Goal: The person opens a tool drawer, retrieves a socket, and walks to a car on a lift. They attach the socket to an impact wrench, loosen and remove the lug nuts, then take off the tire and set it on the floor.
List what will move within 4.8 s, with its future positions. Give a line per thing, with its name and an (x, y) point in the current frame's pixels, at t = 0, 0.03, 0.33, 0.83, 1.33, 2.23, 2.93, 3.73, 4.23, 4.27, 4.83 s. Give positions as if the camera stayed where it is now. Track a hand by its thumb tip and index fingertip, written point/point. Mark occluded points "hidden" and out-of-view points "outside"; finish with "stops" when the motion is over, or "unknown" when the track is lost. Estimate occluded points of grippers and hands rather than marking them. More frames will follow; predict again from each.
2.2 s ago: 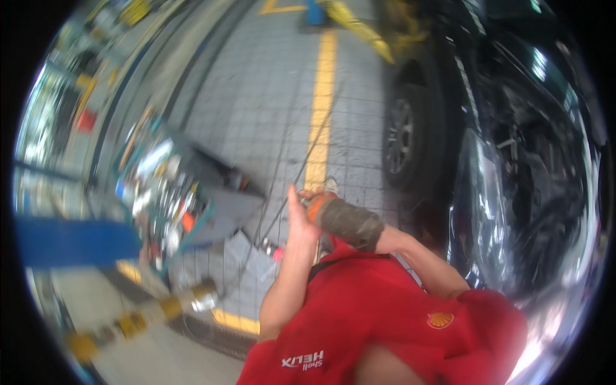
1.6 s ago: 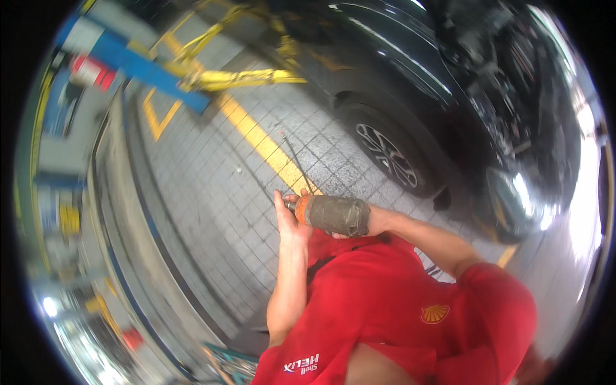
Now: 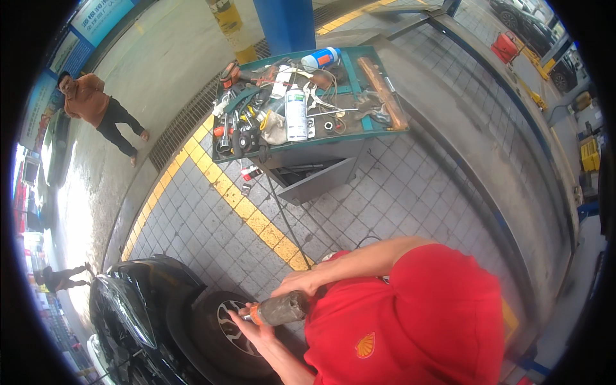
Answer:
orange and grey impact wrench with socket: (279, 310) (278, 309) (281, 316) (269, 335) (250, 323) (246, 313) (253, 324) (256, 325) (256, 322) (256, 321) (262, 320)
left hand: (227, 313)/(243, 318) (228, 311)/(243, 315) (232, 316)/(247, 319) (226, 312)/(240, 319) (239, 313)/(251, 318) (248, 311)/(251, 307) (247, 329)/(247, 324) (250, 331)/(249, 322) (270, 340)/(271, 334) (272, 340)/(273, 335) (247, 339)/(246, 342)
right hand: (301, 307)/(276, 303) (302, 306)/(276, 303) (303, 309)/(283, 306) (297, 322)/(279, 313) (289, 313)/(282, 309) (276, 300)/(268, 298) (258, 311)/(262, 315) (271, 318)/(268, 318) (261, 316)/(265, 321) (262, 316)/(266, 321) (279, 308)/(262, 310)

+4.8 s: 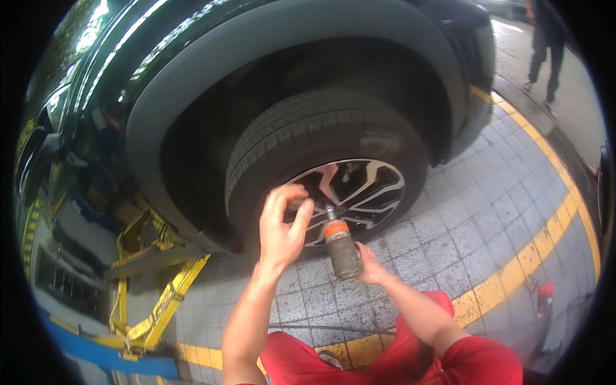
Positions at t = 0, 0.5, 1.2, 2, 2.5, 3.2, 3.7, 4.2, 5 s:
white work gloves: hidden hidden hidden hidden hidden (357, 308) (354, 318) (369, 322) (343, 307)
left hand: (310, 205)/(303, 197) (321, 94)/(312, 85) (332, 100)/(317, 98) (319, 100)/(306, 97) (324, 96)/(306, 83) (353, 318)/(349, 311) (339, 308)/(350, 313) (345, 311)/(364, 318) (333, 305)/(346, 299)
right hand: (346, 275)/(356, 243) (566, 250)/(574, 243) unknown

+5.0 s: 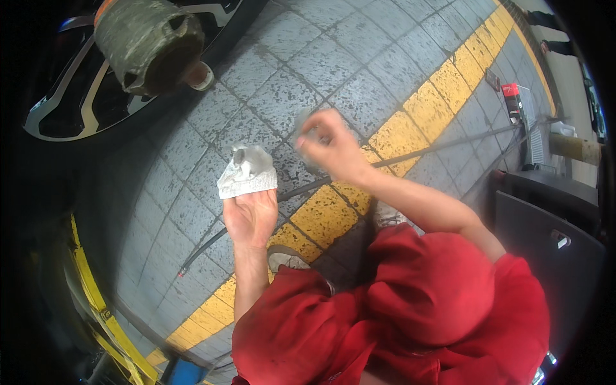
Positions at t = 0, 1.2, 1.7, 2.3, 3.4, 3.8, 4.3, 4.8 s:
white work gloves: (247, 173) (254, 173) (258, 168) (255, 178) (292, 170) (288, 166) (300, 145) (281, 156)
left hand: (228, 179)/(243, 157) (236, 159)/(240, 140) (252, 151)/(251, 132) (244, 149)/(260, 142) (275, 148)/(292, 145) (269, 160)/(273, 152) (286, 175)/(271, 160) (311, 173)/(295, 163)
right hand: (300, 143)/(306, 128) (266, 209)/(266, 196) (274, 214)/(274, 201) (279, 237)/(280, 229) (277, 149)/(279, 143) (284, 157)/(287, 150) (291, 134)/(287, 128) (281, 165)/(285, 150)

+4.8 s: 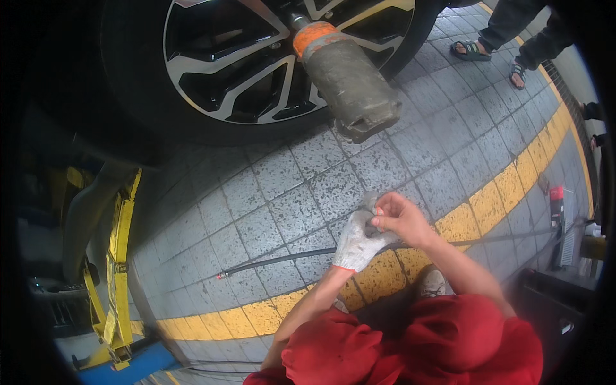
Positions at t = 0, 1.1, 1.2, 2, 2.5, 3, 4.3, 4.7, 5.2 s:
orange and grey impact wrench with socket: (346, 82) (346, 82) (346, 82) (346, 82) (346, 82) (346, 82) (345, 72) (357, 71) (289, 85)
black air hose with red coupler: (284, 258) (284, 258) (284, 258) (284, 258) (285, 237) (446, 197) (346, 159) (338, 165) (501, 192)
white work gloves: (373, 214) (388, 200) (386, 210) hidden hidden hidden hidden hidden hidden
left hand: (391, 234)/(380, 223) (401, 236)/(391, 238) (410, 240)/(397, 238) (299, 245)/(299, 242) (221, 233)/(214, 231) (326, 177)/(316, 155) (342, 78)/(335, 76) (349, 82)/(346, 98) (353, 93)/(346, 89)
right hand: (373, 220)/(379, 210) (391, 189)/(371, 190) (377, 205)/(368, 197) (402, 179)/(387, 184) (363, 222)/(354, 205) (393, 179)/(389, 161) (329, 179)/(323, 170) (320, 175)/(322, 173) (324, 161)/(319, 159)

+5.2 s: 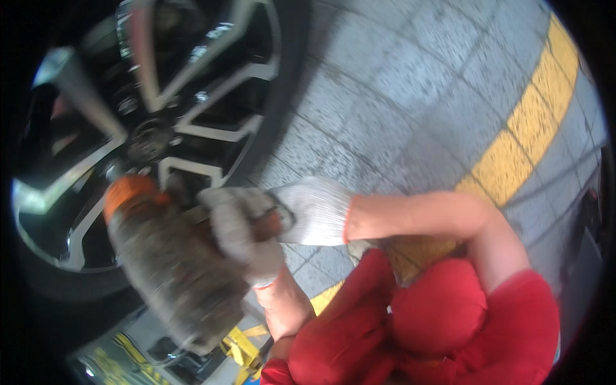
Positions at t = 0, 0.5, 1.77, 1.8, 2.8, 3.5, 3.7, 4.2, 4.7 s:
orange and grey impact wrench with socket: (173, 265) (206, 212) (192, 226) (206, 194) (227, 200) (314, 220) (322, 190) (240, 158) (238, 145)
black air hose with red coupler: (544, 188) (188, 374) (302, 331) (298, 333) (234, 363) (255, 357) (238, 369) (220, 351) (195, 331)
left hand: (220, 205)/(220, 182) (258, 253)/(182, 177) (179, 261)/(138, 230) (139, 264)/(123, 220) (118, 139)/(132, 131) (132, 147)/(150, 120) (167, 132)/(171, 119) (141, 101)/(184, 84) (136, 85)/(181, 61)
right hand: (279, 224)/(281, 209) (237, 237)/(207, 193) (218, 218)/(194, 179) (218, 218)/(195, 179) (237, 219)/(230, 191) (301, 209)/(306, 210) (288, 209)/(290, 208) (238, 178)/(246, 177) (235, 169)/(235, 157)

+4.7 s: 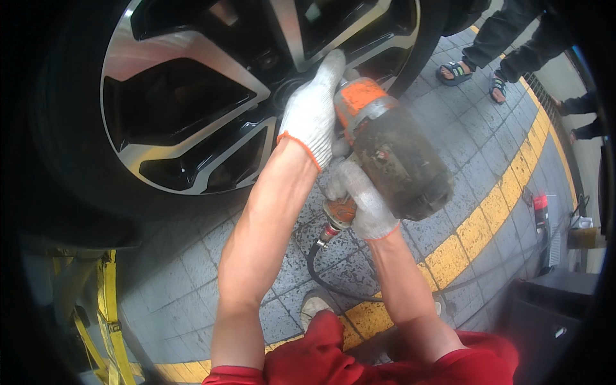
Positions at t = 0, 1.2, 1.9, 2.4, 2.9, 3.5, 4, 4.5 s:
orange and grey impact wrench with socket: (393, 149) (380, 173) (401, 213) (413, 228) (402, 223) (320, 205) (317, 200) (305, 204)
black air hose with red coupler: (319, 279) (326, 293) (345, 316) (346, 322) (325, 317) (294, 302) (295, 294) (292, 289)
chrome lug nuts: hidden hidden (292, 81) (292, 92) (302, 166) hidden hidden hidden
left hand: (331, 55)/(350, 77) (320, 58)/(337, 75) (306, 81)/(323, 78) (321, 93)/(331, 90) (298, 144)/(303, 125) (259, 132)/(288, 137) (248, 110)/(287, 119) (242, 109)/(269, 121)
right hand: (341, 167)/(336, 160) (330, 196)/(327, 192) (354, 239)/(343, 224) (370, 258)/(350, 253) (355, 250)/(341, 229) (282, 234)/(280, 216) (282, 224)/(286, 194) (273, 223)/(268, 201)

